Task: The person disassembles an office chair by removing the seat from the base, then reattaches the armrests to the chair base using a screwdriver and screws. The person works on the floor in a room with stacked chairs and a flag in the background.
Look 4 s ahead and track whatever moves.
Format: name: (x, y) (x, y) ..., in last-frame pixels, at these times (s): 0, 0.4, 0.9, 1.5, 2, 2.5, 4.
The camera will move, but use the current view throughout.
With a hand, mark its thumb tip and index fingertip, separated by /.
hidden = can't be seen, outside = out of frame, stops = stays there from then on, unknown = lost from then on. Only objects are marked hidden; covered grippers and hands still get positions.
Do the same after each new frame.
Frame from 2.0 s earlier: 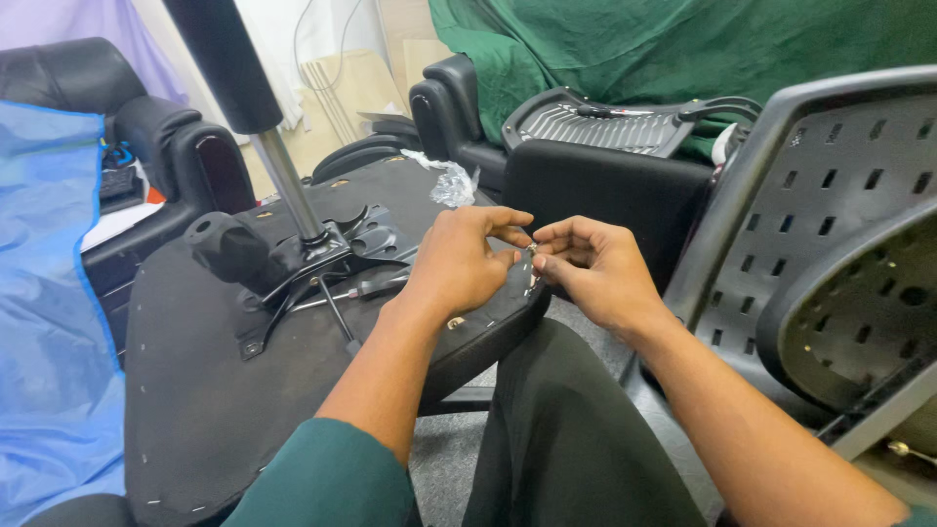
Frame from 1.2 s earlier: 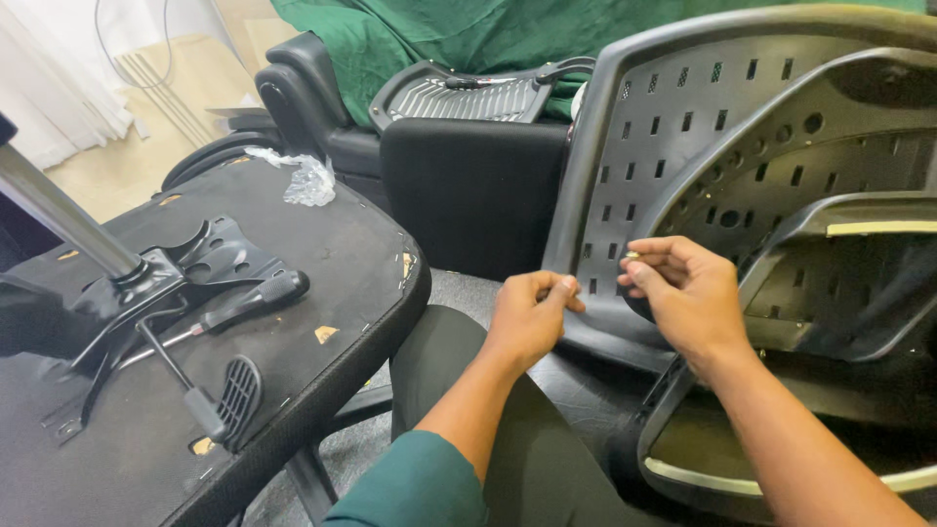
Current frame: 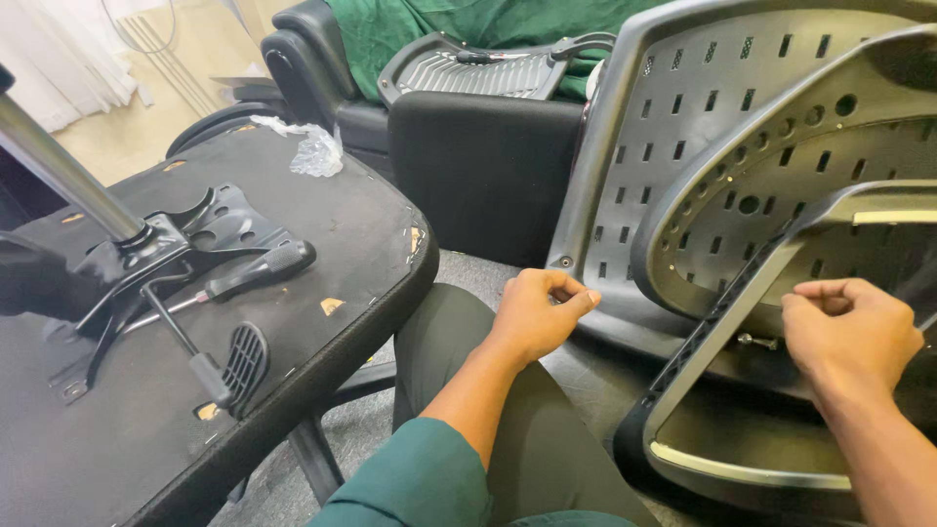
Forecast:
black-handled screwdriver: (242, 278) (242, 278) (242, 278) (303, 264) (320, 256) (339, 245) (332, 256)
left hand: (595, 295)/(582, 298) (541, 233)/(539, 212) (312, 164)/(312, 149) (245, 260)/(204, 294) (239, 302)/(228, 296) (236, 303)/(236, 305) (244, 295)/(227, 296)
right hand: (795, 300)/(801, 302) (695, 221)/(700, 220) (441, 259)/(440, 240) (347, 280)/(342, 232) (377, 258)/(372, 223) (397, 245)/(396, 215) (378, 264)/(385, 232)

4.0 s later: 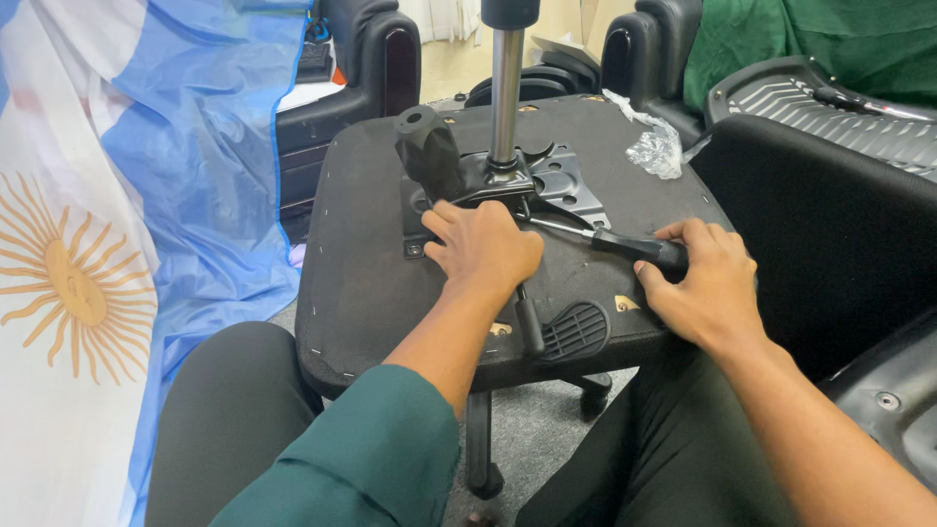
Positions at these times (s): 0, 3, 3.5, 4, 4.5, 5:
black wheeled chair base with gas lift and mechanism: (504, 143) (447, 125) (250, 140) (114, 195) outside outside
black-handled screwdriver: (618, 243) (608, 151) stops
left hand: (523, 243)/(501, 237) (486, 233)/(480, 233) (338, 247)/(321, 251) (216, 310)/(192, 311) (140, 360)/(130, 363) (115, 376)/(95, 376)

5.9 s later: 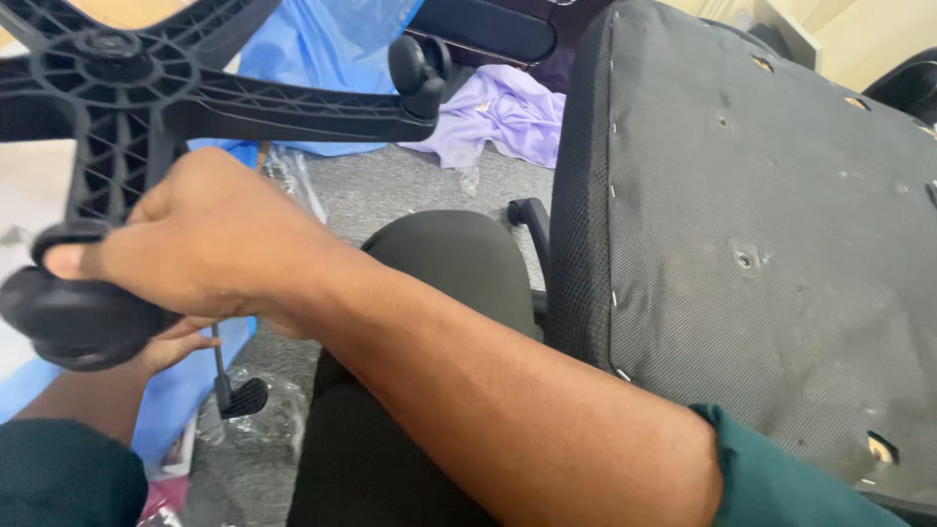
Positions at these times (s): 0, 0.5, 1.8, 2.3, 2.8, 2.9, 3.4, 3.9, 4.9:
black wheeled chair base with gas lift and mechanism: (124, 117) (303, 217) (233, 319) stops
black chair seat cushion: (769, 249) (769, 249) (670, 259) (660, 234) (652, 237) (653, 234) (644, 246) (650, 264) (638, 281)
black-handled screwdriver: (931, 196) hidden (866, 228) (840, 209) (833, 222) (838, 226) (826, 282) (733, 310) (651, 224)
left hand: (141, 252)/(186, 260) (314, 294)/(322, 291) (500, 256)/(486, 276) (486, 218)/(457, 243) (484, 225)/(451, 253) (481, 225)/(448, 253) (460, 222)/(402, 226) (481, 225)/(432, 216) (482, 241)/(454, 255)
right hand: (69, 266)/(139, 292) (298, 345)/(303, 316) (850, 250)/(901, 252) (824, 232)/(858, 252) (813, 239)/(854, 249) (816, 244)/(860, 252) (814, 303)/(858, 302) (710, 330)/(753, 348) (631, 236)/(662, 237)

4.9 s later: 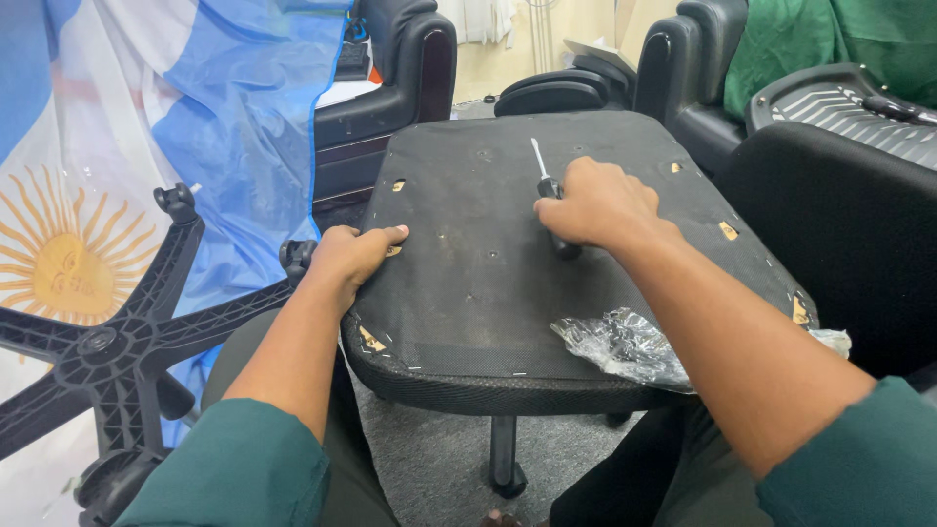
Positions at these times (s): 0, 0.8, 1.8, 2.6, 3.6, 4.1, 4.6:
black chair seat cushion: (556, 256) (570, 258) (525, 241) stops
left hand: (401, 234)/(377, 252) (455, 231)/(422, 201) outside/(921, 285) outside outside outside outside
right hand: (542, 212)/(572, 211) (566, 259)/(602, 214) outside outside outside outside outside

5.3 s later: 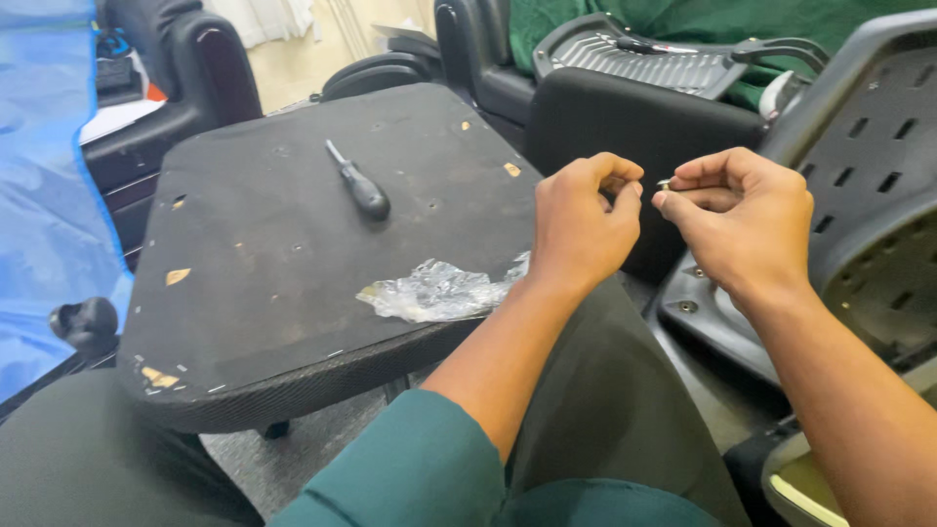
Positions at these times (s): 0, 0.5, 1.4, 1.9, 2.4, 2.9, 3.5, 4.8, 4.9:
brass-colored screw: (665, 184) (470, 198) (408, 232) (398, 229) (388, 226) stops
short brass-colored screw: hidden hidden (391, 241) (378, 241) (364, 241) stops
left hand: (636, 184)/(635, 169) (414, 204)/(412, 190) (374, 250)/(380, 232) (452, 222)/(461, 203) (609, 227)/(616, 208) (764, 294)/(781, 281) (797, 354)/(794, 350) (779, 327)/(778, 316) (774, 315)/(769, 298)
right hand: (666, 194)/(680, 179) (479, 206)/(482, 191) (418, 234)/(425, 222) (482, 217)/(485, 208) (660, 217)/(660, 206) (855, 275)/(867, 265) (914, 394)/outside outside (907, 317)/(910, 308)

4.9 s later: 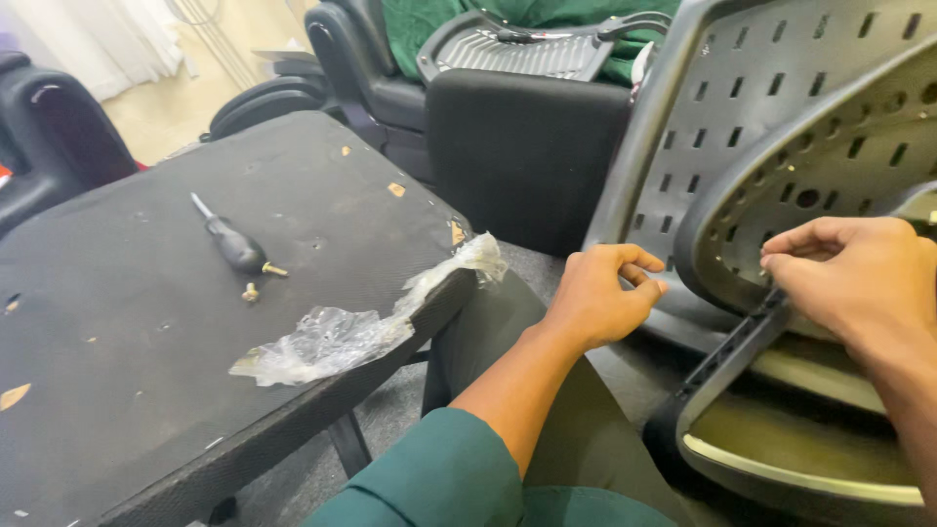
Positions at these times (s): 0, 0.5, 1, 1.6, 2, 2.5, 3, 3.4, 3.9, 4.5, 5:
metal screw: (764, 271) (550, 232) (431, 253) (294, 278) (274, 281) stops
left hand: (660, 283)/(656, 266) (537, 253)/(531, 224) (370, 251)/(366, 233) (247, 289)/(198, 284) (285, 303)/(169, 281) (300, 317)/(156, 276) (300, 315)/(163, 276) (304, 312)/(168, 277) (334, 294)/(221, 239) (643, 276)/(608, 227) (728, 393)/(671, 358)
right hand: (774, 260)/(777, 251) (562, 226)/(568, 215) (403, 239)/(413, 228) (292, 269)/(304, 261) (324, 269)/(327, 259) (319, 283)/(323, 273) (337, 277)/(339, 267) (473, 231)/(475, 210) unknown

